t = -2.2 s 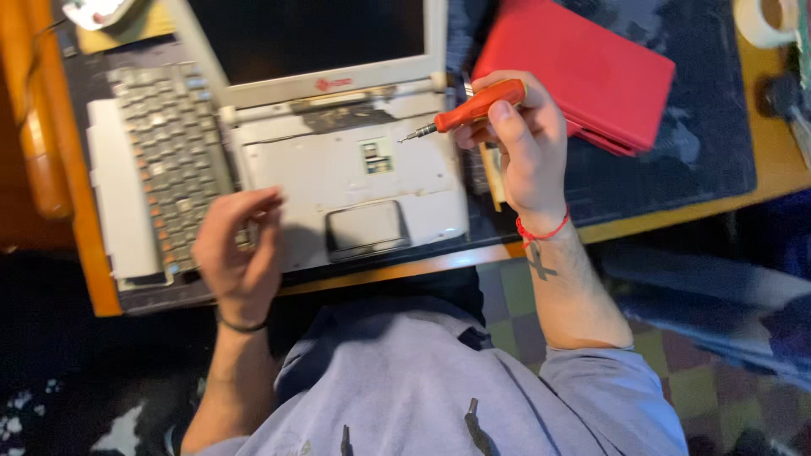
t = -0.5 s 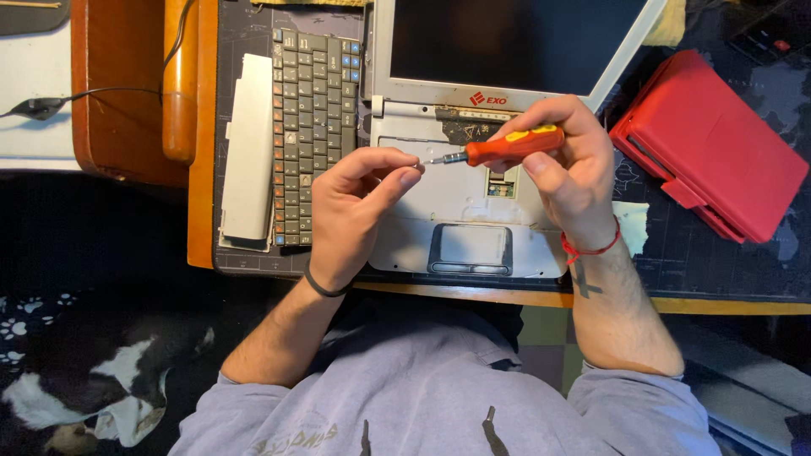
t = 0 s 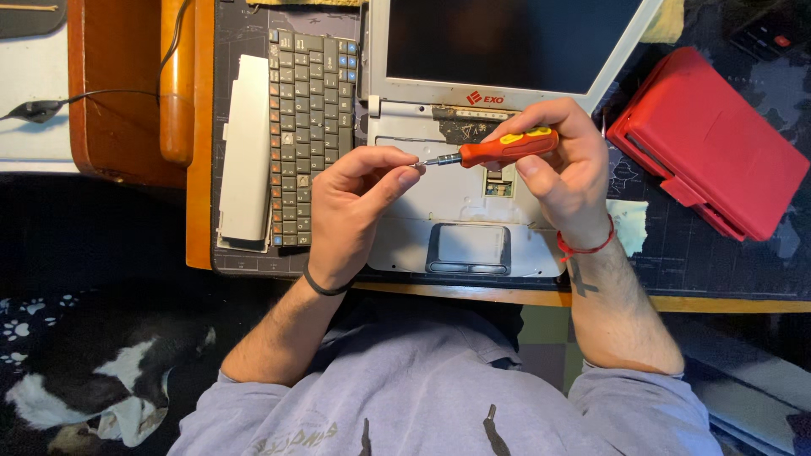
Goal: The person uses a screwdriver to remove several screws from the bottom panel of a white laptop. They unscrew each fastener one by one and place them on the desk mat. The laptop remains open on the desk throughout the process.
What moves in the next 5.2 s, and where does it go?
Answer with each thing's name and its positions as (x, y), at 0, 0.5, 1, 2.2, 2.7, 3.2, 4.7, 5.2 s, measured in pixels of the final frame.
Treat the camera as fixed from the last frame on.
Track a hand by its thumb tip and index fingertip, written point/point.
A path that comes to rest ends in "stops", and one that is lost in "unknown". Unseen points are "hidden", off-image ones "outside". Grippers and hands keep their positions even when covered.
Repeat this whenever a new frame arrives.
red and yellow screwdriver: (492, 151) (491, 152) (492, 160) (506, 147) (448, 124) (425, 121) (407, 128) (413, 124)
tiny metal screw: (418, 166) (417, 164) (417, 161) (427, 161) (392, 145) (379, 141) stops
left hand: (413, 173)/(412, 162) (414, 170)/(412, 160) (413, 165)/(411, 157) (393, 169)/(385, 154) (406, 234)/(405, 224) (402, 236)/(408, 219) stops
right hand: (519, 159)/(513, 128) (516, 159)/(513, 130) (514, 178)/(522, 137) (518, 159)/(509, 129) (438, 125)/(446, 111) (413, 128)/(422, 110) (399, 136)/(397, 114) (409, 131)/(403, 108)

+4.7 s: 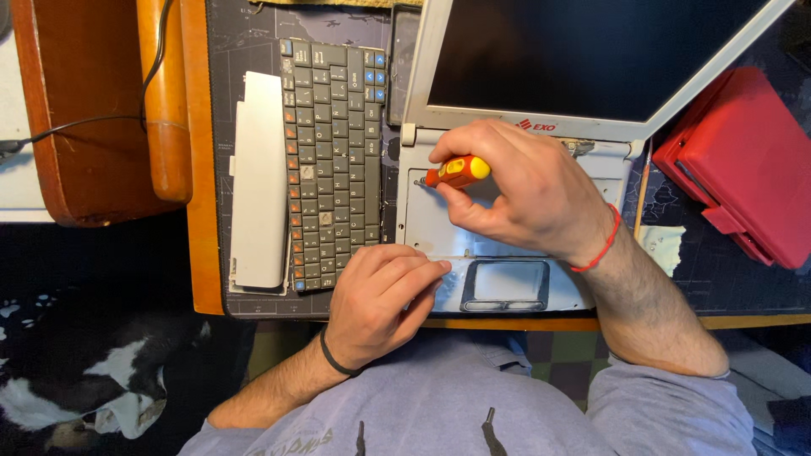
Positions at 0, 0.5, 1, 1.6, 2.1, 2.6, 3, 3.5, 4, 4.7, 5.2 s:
red and yellow screwdriver: (451, 174) (456, 165) (431, 182) (433, 163) (430, 188) (441, 174) (434, 175) stops
right hand: (440, 180)/(441, 158) (450, 172)/(446, 148) (434, 181)/(417, 163) (431, 172)/(392, 156) (414, 194)/(413, 173) (427, 219)/(413, 183) (412, 212)/(412, 192) (449, 212)/(400, 161) (445, 183)/(399, 164) (445, 215)/(402, 158) (445, 185)/(398, 179)

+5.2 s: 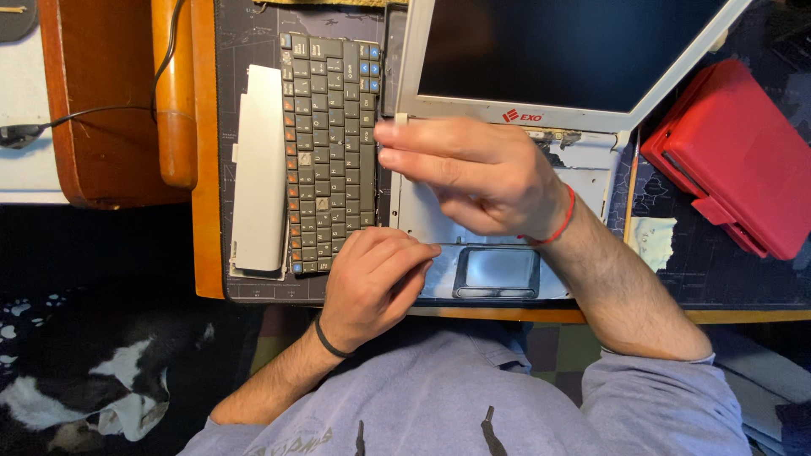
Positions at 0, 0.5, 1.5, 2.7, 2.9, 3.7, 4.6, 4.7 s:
red and yellow screwdriver: (420, 159) (420, 164) (420, 169) (414, 167) (418, 169) (418, 171) (491, 149) (532, 176)
right hand: (434, 166)/(389, 157) (429, 172)/(388, 181) (416, 194)/(427, 160) (409, 193)/(427, 165) (414, 184)/(437, 175) (411, 188)/(445, 186) (477, 168)/(486, 111) (520, 201)/(531, 141)

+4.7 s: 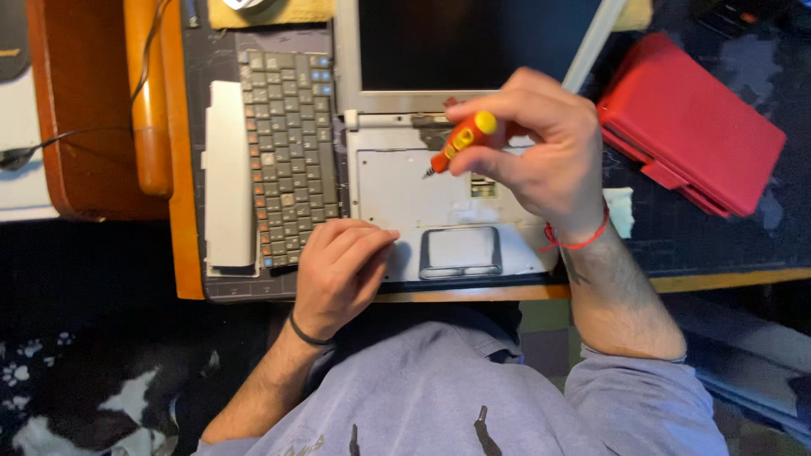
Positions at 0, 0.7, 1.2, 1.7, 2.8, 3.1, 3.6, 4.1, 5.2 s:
red and yellow screwdriver: (457, 144) (686, 222) (682, 219) (676, 217) (530, 137) (494, 134) (508, 142) (505, 145) (480, 159)
tiny metal screw: hidden hidden hidden (629, 206) (468, 166) (437, 177) (447, 180) (445, 188) (429, 181)
left hand: (386, 248)/(395, 234) (389, 243)/(398, 236) (371, 232)/(388, 230) (376, 230)/(393, 229) (390, 239)/(400, 221) (417, 194)/(428, 162) (440, 190)/(448, 170) (441, 192)/(447, 185) (394, 162)/(407, 145)
right hand: (449, 167)/(454, 114) (706, 232)/(703, 211) (699, 218)/(690, 208) (687, 218)/(682, 209) (535, 133)/(533, 117) (507, 117)/(496, 111) (524, 128)/(511, 120) (521, 132)/(508, 124) (478, 160)/(481, 141)

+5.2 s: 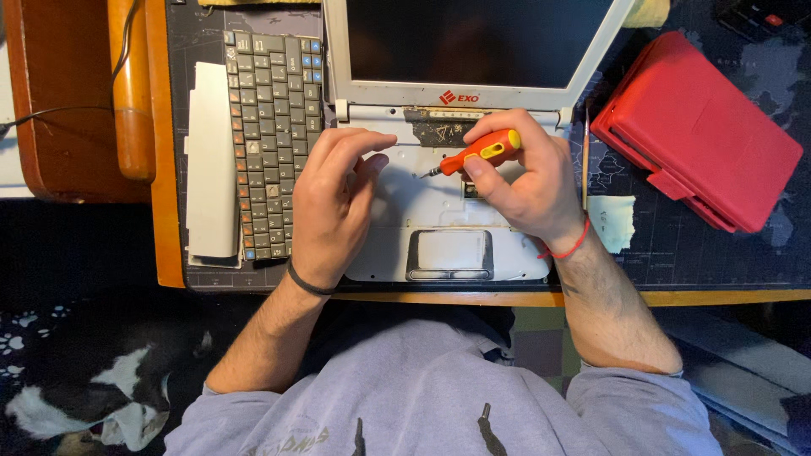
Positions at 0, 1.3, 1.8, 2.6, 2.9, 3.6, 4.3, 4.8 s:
red and yellow screwdriver: (471, 156) (491, 143) (491, 150) (483, 168) (478, 171) (478, 175) (493, 166) (491, 166)
left hand: (380, 154)/(394, 137) (429, 189)/(429, 163) (411, 173)/(411, 160) (407, 173)/(401, 159) (409, 174)/(403, 160) (409, 173)/(404, 160) (413, 176)/(402, 147) (416, 177)/(415, 166)
right hand: (470, 157)/(474, 137) (511, 133)/(497, 117) (512, 153)/(507, 126) (497, 177)/(506, 145) (484, 186)/(498, 160) (487, 191)/(494, 156) (513, 171)/(505, 144) (507, 174)/(507, 148)

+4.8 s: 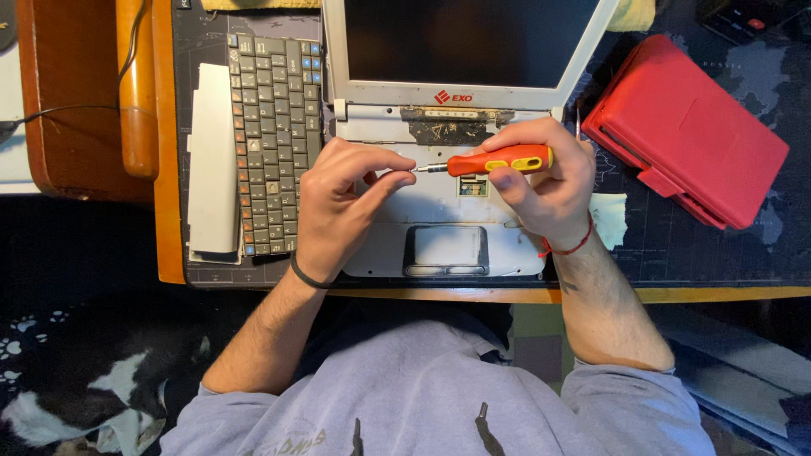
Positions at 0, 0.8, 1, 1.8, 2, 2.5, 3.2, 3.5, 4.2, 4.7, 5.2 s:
red and yellow screwdriver: (485, 162) (478, 161) (480, 160) (490, 144) (487, 145) (477, 150) (459, 126) (459, 140) (445, 147) (448, 134) (445, 137)
tiny metal screw: (414, 170) (407, 165) (407, 164) (441, 151) (441, 151) (439, 149) hidden hidden hidden hidden hidden
left hand: (413, 174)/(412, 162) (406, 168)/(406, 160) (410, 171)/(407, 158) (383, 218)/(385, 199) (387, 218)/(393, 205) stops
right hand: (501, 168)/(501, 145) (469, 178)/(488, 146) (475, 175)/(496, 144) (470, 148)/(492, 125) (467, 150)/(487, 125) (458, 154)/(471, 127) (441, 143)/(446, 88) (431, 154)/(442, 115) (436, 160)/(428, 123) (462, 135)/(438, 108) (462, 135)/(443, 122)

